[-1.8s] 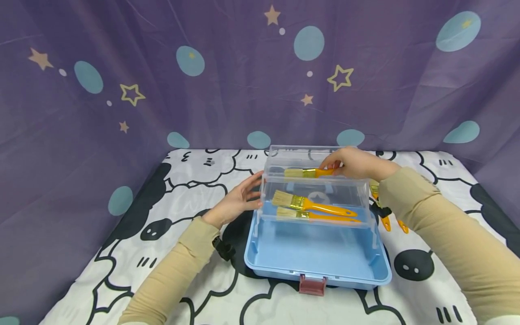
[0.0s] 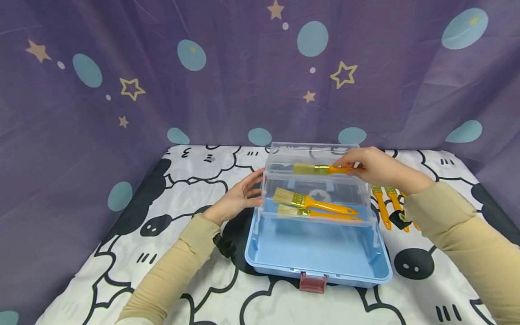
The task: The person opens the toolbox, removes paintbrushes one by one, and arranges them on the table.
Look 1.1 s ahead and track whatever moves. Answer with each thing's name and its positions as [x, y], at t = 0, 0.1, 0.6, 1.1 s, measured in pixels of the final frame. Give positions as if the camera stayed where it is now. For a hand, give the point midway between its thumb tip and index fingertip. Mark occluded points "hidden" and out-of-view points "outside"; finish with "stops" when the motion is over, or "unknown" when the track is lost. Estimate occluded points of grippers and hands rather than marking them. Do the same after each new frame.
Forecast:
narrow orange-handled paintbrush: [331, 170] [333, 171] [341, 176] [356, 179]
right hand: [335, 171] [336, 172] [344, 178] [360, 184]

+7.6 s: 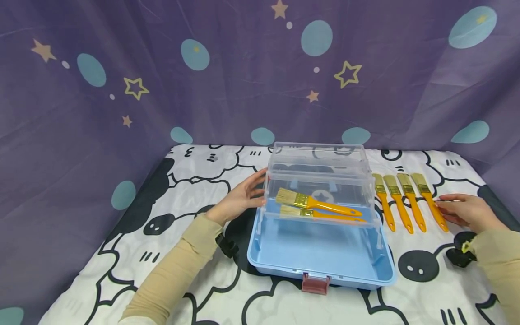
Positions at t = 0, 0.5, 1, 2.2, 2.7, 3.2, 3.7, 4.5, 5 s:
right hand: [433, 202] [429, 192] [414, 183] [384, 162] [360, 159] [329, 170] [317, 177] [309, 200] [309, 204]

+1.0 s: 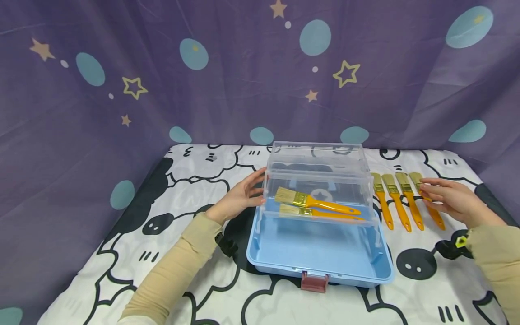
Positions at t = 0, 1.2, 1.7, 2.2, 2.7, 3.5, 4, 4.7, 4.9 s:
right hand: [412, 181] [383, 161] [358, 158] [328, 169] [316, 176] [308, 199] stops

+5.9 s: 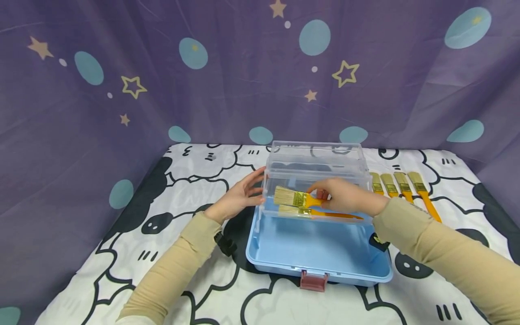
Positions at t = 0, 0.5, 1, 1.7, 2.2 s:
wide orange-handled paintbrush: [314, 200] [314, 200] [316, 197] [334, 180] [364, 169]
right hand: [307, 200] [309, 199] [311, 196] [330, 179] [360, 169]

